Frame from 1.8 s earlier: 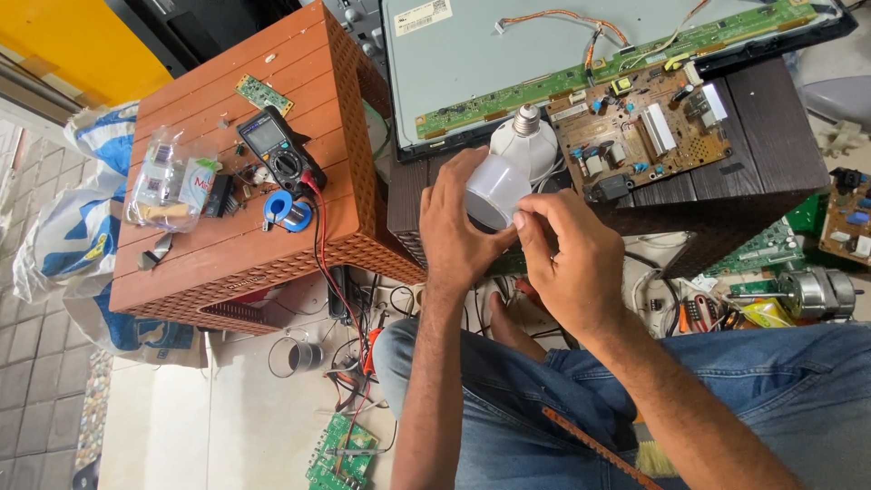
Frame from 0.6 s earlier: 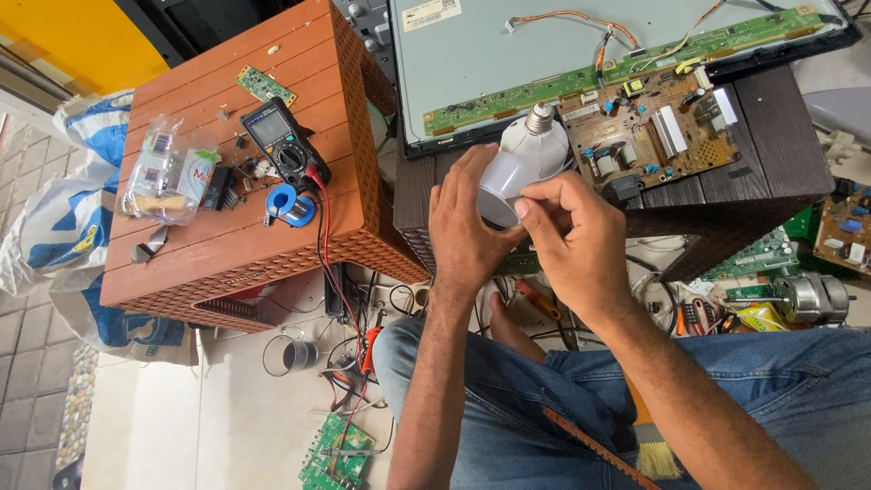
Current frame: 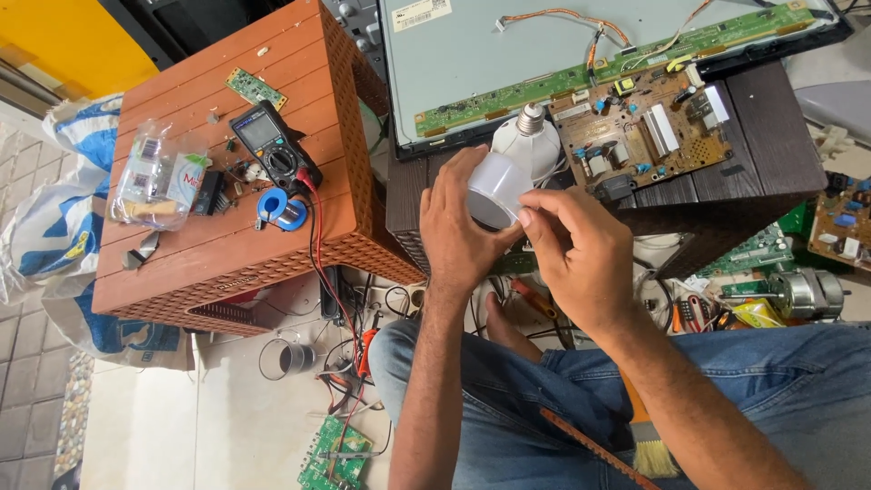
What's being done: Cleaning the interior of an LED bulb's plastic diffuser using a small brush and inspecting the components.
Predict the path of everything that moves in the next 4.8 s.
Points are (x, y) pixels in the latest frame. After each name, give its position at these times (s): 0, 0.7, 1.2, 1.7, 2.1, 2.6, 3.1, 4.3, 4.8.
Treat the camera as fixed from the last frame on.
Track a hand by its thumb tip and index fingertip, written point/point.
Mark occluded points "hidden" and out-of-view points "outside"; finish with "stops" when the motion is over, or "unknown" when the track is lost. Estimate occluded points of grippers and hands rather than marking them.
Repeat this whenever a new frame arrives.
small metal blade: hidden hidden hidden (505, 192) (499, 195) (500, 200) (509, 220) hidden (839, 117)
right hand: (528, 208)/(524, 198) (520, 205)/(518, 196) (515, 202)/(511, 196) (508, 195)/(505, 188) (513, 193)/(506, 188) (510, 204)/(509, 199) (522, 220)/(519, 205) (524, 172)/(519, 159) (828, 146)/(853, 116)

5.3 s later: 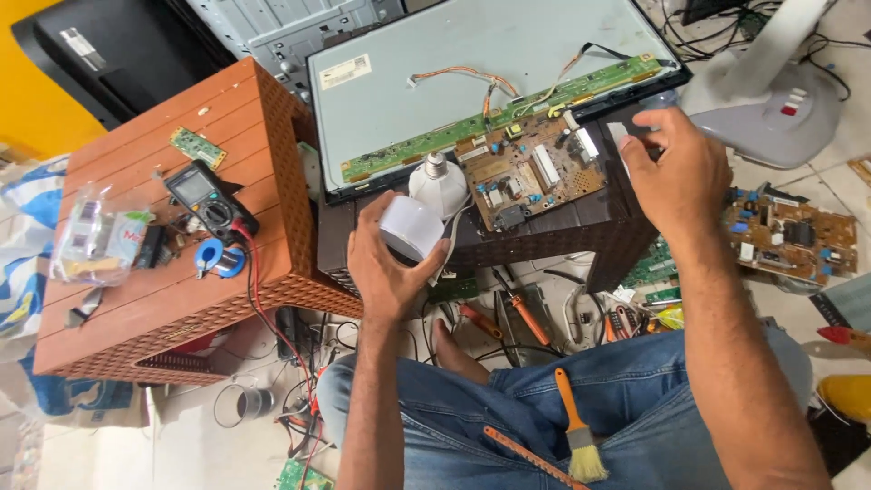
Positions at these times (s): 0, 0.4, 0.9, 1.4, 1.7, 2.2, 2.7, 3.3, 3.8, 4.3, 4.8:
white plastic bulb diffuser: (410, 229) (336, 232) (327, 263) (375, 254) (415, 251) (423, 253) (451, 268) (455, 269) (460, 276) (459, 284) (464, 288)
white LED bulb body with screw base: (437, 184) (437, 184) (419, 204) (490, 248) (494, 262) (475, 276) (506, 291) (512, 295) (516, 299) (517, 302) (522, 305)
left hand: (447, 244)/(391, 196) (331, 265)/(327, 192) (285, 299)/(329, 236) (341, 285)/(382, 224) (375, 290)/(429, 230) (397, 293)/(433, 234) (443, 309)/(443, 254) (446, 315)/(450, 257) (460, 322)/(446, 256) (462, 329)/(430, 243) (469, 329)/(437, 247)
right hand: (634, 145)/(642, 127) (636, 146)/(645, 126) (412, 204)/(400, 166) (528, 286)/(537, 248) (523, 307)/(549, 272) (503, 322)/(528, 302) (472, 341)/(511, 247) (481, 343)/(520, 254) (483, 347)/(519, 256) (488, 352)/(519, 258) (499, 358)/(522, 260)

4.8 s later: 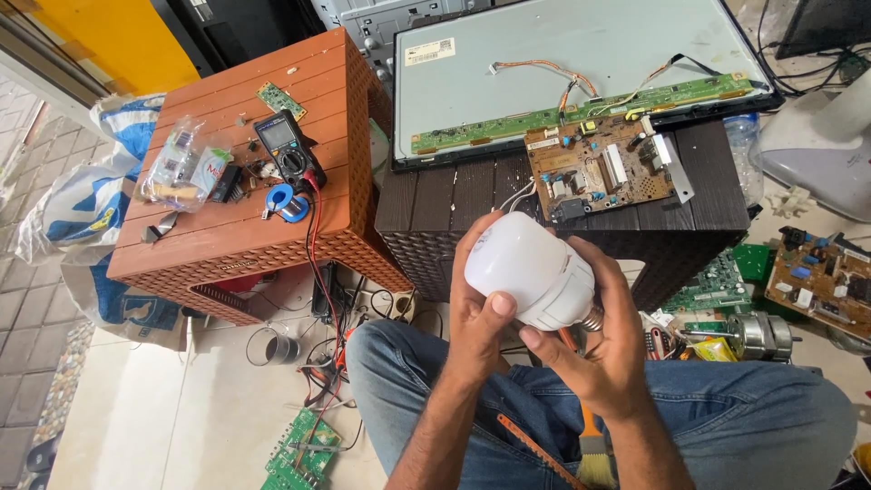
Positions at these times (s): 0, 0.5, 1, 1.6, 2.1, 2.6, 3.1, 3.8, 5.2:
white plastic bulb diffuser: (514, 260) (518, 258) (517, 272) (516, 297) (509, 296) (484, 310) (485, 311) (497, 314) (526, 321)
white LED bulb body with screw base: (563, 295) (567, 294) (569, 309) (575, 339) (562, 333) (546, 349) (536, 349) (549, 350) (553, 363)
left hand: (514, 298)/(493, 218) (517, 297)/(495, 218) (507, 320)/(507, 224) (535, 343)/(511, 238) (509, 344)/(511, 237) (494, 324)/(502, 268) (500, 313)/(502, 270) (514, 319)/(512, 271) (541, 339)/(557, 292)
right hand: (534, 337)/(576, 246) (540, 334)/(577, 246) (533, 342)/(580, 253) (528, 364)/(591, 281) (533, 357)/(574, 286) (528, 359)/(535, 338) (505, 372)/(543, 314) (503, 377)/(559, 290) (559, 363)/(526, 339)

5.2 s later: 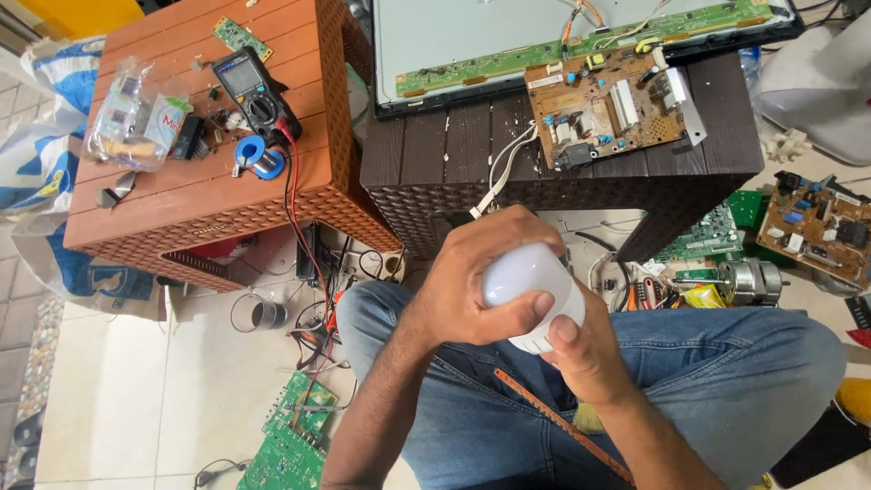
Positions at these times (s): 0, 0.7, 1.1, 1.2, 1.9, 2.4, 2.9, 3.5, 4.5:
white plastic bulb diffuser: (527, 283) (516, 257) (514, 277) (512, 281) (485, 281) (504, 291) (488, 294) (495, 290) (487, 227)
white LED bulb body with screw base: (554, 324) (570, 295) (550, 337) (541, 347) (548, 321) (561, 326) (540, 324) (547, 320) (517, 255)
left hand: (544, 302)/(560, 250) (530, 310)/(516, 206) (522, 338)/(539, 244) (511, 341)/(548, 242) (474, 344)/(518, 232) (497, 354)/(515, 225) (499, 320)/(511, 249) (516, 309)/(524, 245) (479, 223)/(503, 195)
right hand: (562, 325)/(523, 299) (517, 329)/(555, 236) (564, 337)/(548, 247) (581, 327)/(535, 253) (515, 355)/(526, 266) (512, 360)/(547, 264) (485, 348)/(541, 263) (489, 350)/(541, 264) (545, 248)/(529, 224)

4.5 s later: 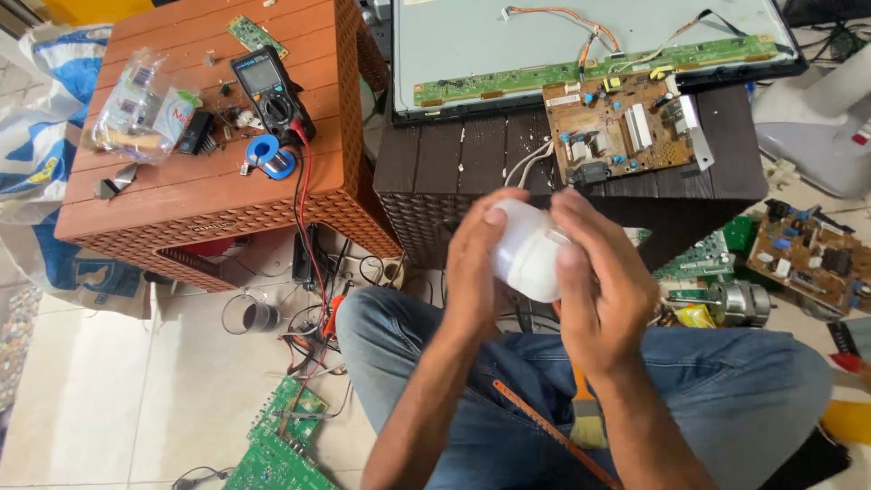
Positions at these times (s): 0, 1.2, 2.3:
white plastic bulb diffuser: (514, 238) (526, 300) (264, 345)
white LED bulb body with screw base: (547, 265) (551, 249) (254, 312)
left hand: (509, 234)/(530, 209) (493, 289)/(554, 285) (289, 343)/(250, 337)
right hand: (576, 260)/(559, 237) (545, 222)/(531, 223) (654, 310)/(654, 302)

